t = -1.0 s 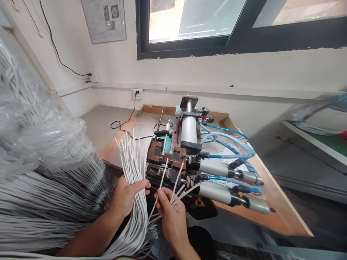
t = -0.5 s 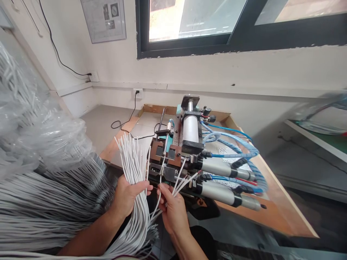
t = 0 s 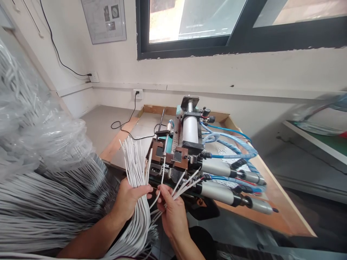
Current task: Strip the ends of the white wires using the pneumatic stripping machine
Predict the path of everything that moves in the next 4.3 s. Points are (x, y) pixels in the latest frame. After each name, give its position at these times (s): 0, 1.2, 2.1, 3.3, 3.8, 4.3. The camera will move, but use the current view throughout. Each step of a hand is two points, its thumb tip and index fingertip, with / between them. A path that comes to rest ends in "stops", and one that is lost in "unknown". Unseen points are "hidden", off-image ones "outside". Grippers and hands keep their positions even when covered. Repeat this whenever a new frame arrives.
small bunch of white wires: (178, 191) (179, 200) (180, 192) (169, 191) (179, 195) (171, 191)
right hand: (161, 184)/(159, 189) (160, 199)/(157, 210) (162, 184)/(159, 187) (150, 192)/(147, 192) (161, 189)/(159, 198) (152, 191)/(149, 191)

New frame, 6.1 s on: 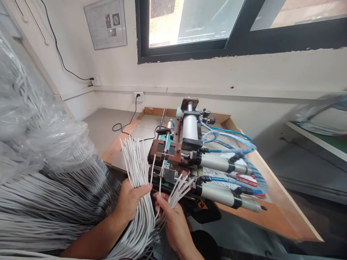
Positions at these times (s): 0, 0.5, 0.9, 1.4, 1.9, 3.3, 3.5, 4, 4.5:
large bundle of white wires: (140, 186) (139, 185) (140, 185) (140, 185) (138, 185) (130, 193) (134, 195) (131, 193) (131, 189)
small bunch of white wires: (176, 195) (179, 198) (174, 191) (180, 195) (179, 193) (162, 230) (158, 228) (179, 227) (186, 229)
left hand: (151, 186)/(150, 182) (151, 185)/(150, 182) (151, 185)/(150, 181) (152, 186)/(149, 180) (150, 186)/(148, 180) (142, 193)/(141, 185) (146, 199)/(146, 191) (144, 194)/(143, 190) (144, 188)/(143, 183)
right hand: (158, 195)/(154, 197) (162, 194)/(159, 200) (157, 192)/(155, 195) (161, 191)/(160, 196) (162, 191)/(158, 191) (147, 242)/(143, 249) (144, 242)/(140, 250) (160, 221)/(155, 217) (161, 224)/(161, 225)

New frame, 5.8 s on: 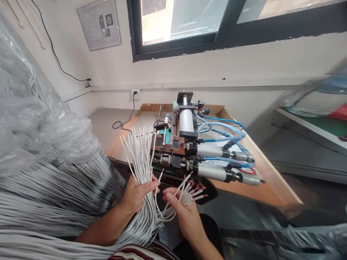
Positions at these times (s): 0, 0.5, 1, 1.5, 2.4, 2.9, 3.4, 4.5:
large bundle of white wires: (144, 182) (150, 218) (140, 212) (143, 204) (140, 165) (138, 168) (138, 182) (143, 180)
small bunch of white wires: (185, 196) (184, 224) hidden hidden hidden hidden hidden hidden
single white wire: hidden hidden hidden (180, 217) (163, 164) (161, 186) hidden hidden
left hand: (158, 183)/(157, 182) (163, 232)/(162, 228) (154, 219)/(154, 219) (156, 206)/(154, 207) (151, 162)/(150, 162) (148, 164)/(146, 164) (145, 175)/(143, 175) (154, 182)/(153, 176)
right hand: (167, 193)/(165, 195) (168, 209)/(181, 228) (204, 202)/(199, 209) (183, 179)/(178, 185) (162, 170)/(160, 176) (165, 195)/(167, 200) (147, 195)/(144, 216) (154, 173)/(152, 175)

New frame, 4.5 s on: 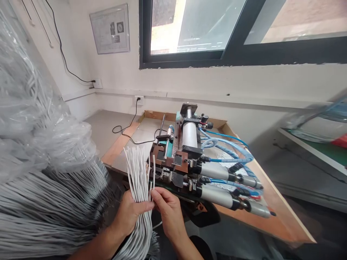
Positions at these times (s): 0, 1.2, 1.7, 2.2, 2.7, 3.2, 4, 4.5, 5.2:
large bundle of white wires: (141, 199) (134, 188) (139, 186) (139, 182) (145, 193) (142, 195) (139, 198) (141, 199) (137, 194)
small bunch of white wires: (154, 181) (163, 193) (179, 199) (182, 189) (176, 190) (178, 192) (181, 195) (177, 199) (170, 204)
left hand: (154, 203)/(153, 195) (146, 189)/(142, 185) (150, 187)/(148, 185) (149, 180)/(147, 177) (156, 198)/(156, 189) (154, 197)/(152, 192) (151, 197)/(148, 192) (153, 202)/(152, 197) (150, 195)/(148, 190)
right hand: (154, 191)/(151, 194) (154, 197)/(149, 199) (156, 196)/(155, 197) (164, 180)/(162, 182) (160, 184)/(155, 187) (161, 189)/(156, 191) (163, 189)/(159, 192) (160, 193)/(156, 195) (151, 203)/(150, 208)

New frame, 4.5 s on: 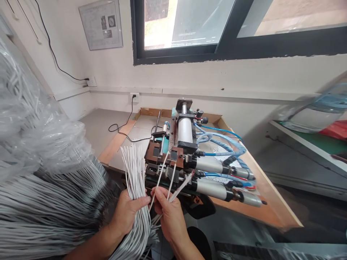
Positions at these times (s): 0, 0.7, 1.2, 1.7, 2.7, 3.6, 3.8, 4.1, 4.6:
large bundle of white wires: (138, 196) (134, 191) (133, 183) (139, 186) (132, 180) (137, 194) (138, 196) (138, 198) (135, 194)
small bunch of white wires: (173, 194) (167, 199) (178, 186) (177, 188) (179, 186) (177, 192) (175, 187) (173, 188) (177, 185)
left hand: (150, 198)/(148, 194) (146, 192)/(145, 187) (145, 180)/(142, 176) (151, 188)/(149, 184) (144, 176)/(141, 172) (149, 196)/(148, 191) (150, 199)/(148, 192) (150, 202)/(149, 196) (147, 194)/(145, 189)
right hand: (156, 189)/(153, 192) (148, 200)/(147, 204) (160, 181)/(160, 190) (157, 184)/(155, 187) (161, 182)/(159, 186) (158, 189)/(155, 194) (159, 185)/(155, 188) (157, 186)/(152, 188) (161, 177)/(159, 180)

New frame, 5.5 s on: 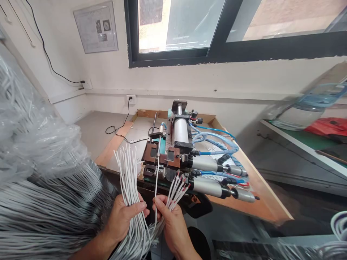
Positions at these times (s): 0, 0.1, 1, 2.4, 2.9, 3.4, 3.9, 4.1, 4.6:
large bundle of white wires: (132, 202) (131, 203) (131, 186) (135, 192) (135, 197) stops
small bunch of white wires: hidden hidden (143, 195) (168, 194) (160, 191) (169, 195) (164, 189) (164, 190) (168, 187)
left hand: (146, 204)/(144, 204) (145, 205)/(142, 204) (142, 182)/(140, 180) (147, 191)/(147, 190) (149, 197)/(147, 194) (146, 198)/(145, 197) (147, 200)/(145, 196) (149, 201)/(147, 198) (144, 197)/(146, 201)
right hand: (155, 198)/(154, 203) (155, 197)/(154, 203) (142, 205)/(136, 205) (155, 187)/(153, 189) (152, 183)/(147, 186) (155, 191)/(154, 194) (152, 187)/(148, 189) (150, 189)/(147, 194) (154, 186)/(152, 190)

